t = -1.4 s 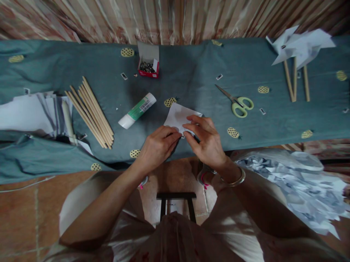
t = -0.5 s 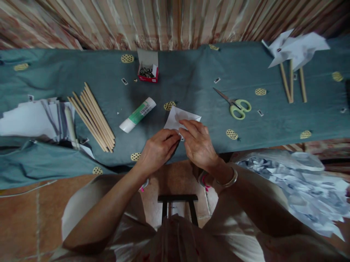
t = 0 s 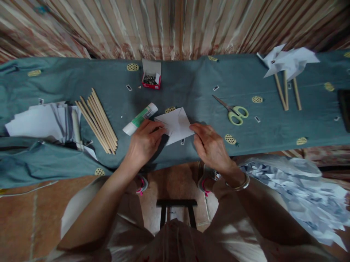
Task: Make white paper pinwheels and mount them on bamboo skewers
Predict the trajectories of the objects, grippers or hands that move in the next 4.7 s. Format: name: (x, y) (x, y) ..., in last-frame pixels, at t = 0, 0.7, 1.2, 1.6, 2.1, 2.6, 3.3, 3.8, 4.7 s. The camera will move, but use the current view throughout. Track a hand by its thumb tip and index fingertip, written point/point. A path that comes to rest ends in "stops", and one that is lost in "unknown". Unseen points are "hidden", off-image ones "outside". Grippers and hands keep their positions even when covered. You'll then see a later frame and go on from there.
white paper pinwheel: (175, 126) (172, 127) (175, 136) stops
left hand: (164, 135)/(169, 133) (174, 143)/(175, 142) (176, 152)/(176, 150) (176, 157)/(180, 151) (176, 156)/(181, 152) stops
right hand: (197, 136)/(187, 127) (195, 142)/(185, 134) (190, 147)/(181, 145) (184, 146)/(181, 148) (184, 144)/(182, 146) (184, 146)/(182, 146) (183, 146)/(180, 145) (183, 146)/(175, 142) (181, 147)/(170, 143)

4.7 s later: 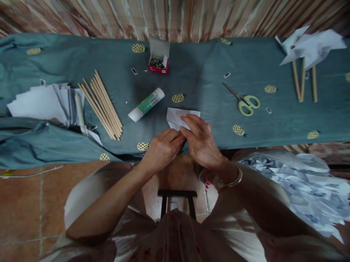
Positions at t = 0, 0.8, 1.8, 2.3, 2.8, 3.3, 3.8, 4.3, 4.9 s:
left hand: (183, 141)/(184, 140) (173, 132)/(176, 131) (181, 139)/(181, 138) (181, 142)/(182, 141) (183, 143)/(187, 136) (184, 144)/(186, 140) (183, 143)/(185, 140) (182, 142)/(185, 138) (182, 141)/(186, 137)
right hand: (187, 135)/(176, 131) (204, 121)/(195, 115) (200, 134)/(192, 128) (196, 144)/(194, 136) (193, 134)/(190, 135) (191, 134)/(188, 134) (191, 138)/(187, 134) (191, 136)/(185, 133) (192, 137)/(181, 130)

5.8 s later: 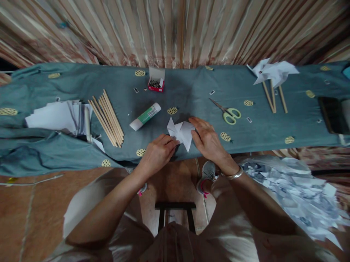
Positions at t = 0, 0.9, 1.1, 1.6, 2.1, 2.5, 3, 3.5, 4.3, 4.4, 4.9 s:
right hand: (193, 132)/(188, 121) (191, 139)/(189, 132) (193, 139)/(188, 133) (186, 143)/(184, 144) (186, 142)/(184, 144) (186, 142)/(184, 144) (186, 143)/(183, 145) (187, 142)/(179, 139) (185, 142)/(175, 139) stops

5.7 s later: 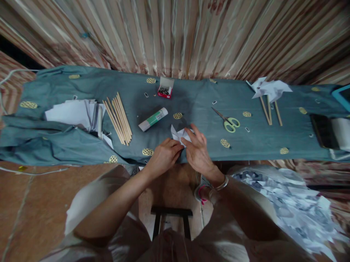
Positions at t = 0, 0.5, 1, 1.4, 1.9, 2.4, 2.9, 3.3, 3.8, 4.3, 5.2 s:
white paper pinwheel: (181, 137) (182, 137) (181, 129) (164, 126) (155, 124) (153, 124) (158, 135) (160, 139) (160, 139) (156, 137) (155, 134)
left hand: (179, 152)/(184, 149) (180, 152)/(185, 149) (174, 136)/(162, 116) (167, 130)/(167, 129) (159, 126)/(158, 125) (156, 126)/(153, 126) (160, 137)/(160, 137) (161, 141)/(162, 141) (160, 141)/(162, 141) (155, 137)/(159, 140) (154, 135)/(158, 136)
right hand: (188, 146)/(179, 141) (189, 142)/(190, 127) (191, 131)/(196, 114) (175, 125)/(181, 108) (168, 128)/(172, 107) (197, 111)/(200, 103) (179, 112)/(178, 111) (174, 113)/(174, 113) (169, 101)/(167, 98) (163, 93)/(161, 94) unknown

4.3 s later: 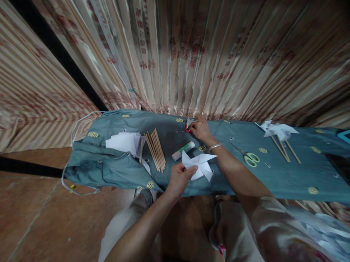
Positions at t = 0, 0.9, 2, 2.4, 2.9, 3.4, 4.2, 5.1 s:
white paper pinwheel: (198, 165) (197, 163) (203, 154) (206, 155) (208, 154) (210, 156) (213, 160) (214, 161)
small metal thumbtack: hidden hidden (213, 158) (216, 158) (220, 159) (226, 159) (214, 163) (215, 164)
left hand: (200, 166)/(197, 168) (200, 164)/(197, 165) (208, 156)/(202, 154) (210, 156)/(205, 155) (212, 158)/(208, 156) (212, 159)/(209, 158) (218, 164)/(213, 162) (218, 166)/(213, 165)

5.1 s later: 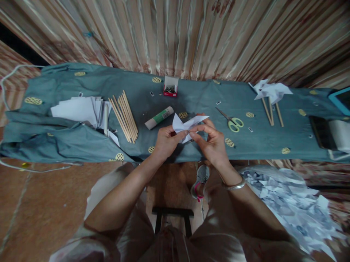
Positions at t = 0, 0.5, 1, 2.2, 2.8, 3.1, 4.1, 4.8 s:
left hand: (191, 132)/(187, 132) (191, 132)/(187, 132) (191, 132)/(188, 132) (193, 134)/(189, 132) (193, 134)/(189, 134) (194, 133)/(189, 131) (193, 132)/(188, 130) (160, 111)/(162, 114)
right hand: (191, 133)/(191, 134) (190, 134)/(190, 134) (191, 134)/(191, 134) (191, 134)/(196, 121) (191, 134)/(193, 133) (191, 132)/(192, 132) (190, 132)/(190, 130) (193, 129)/(192, 127)

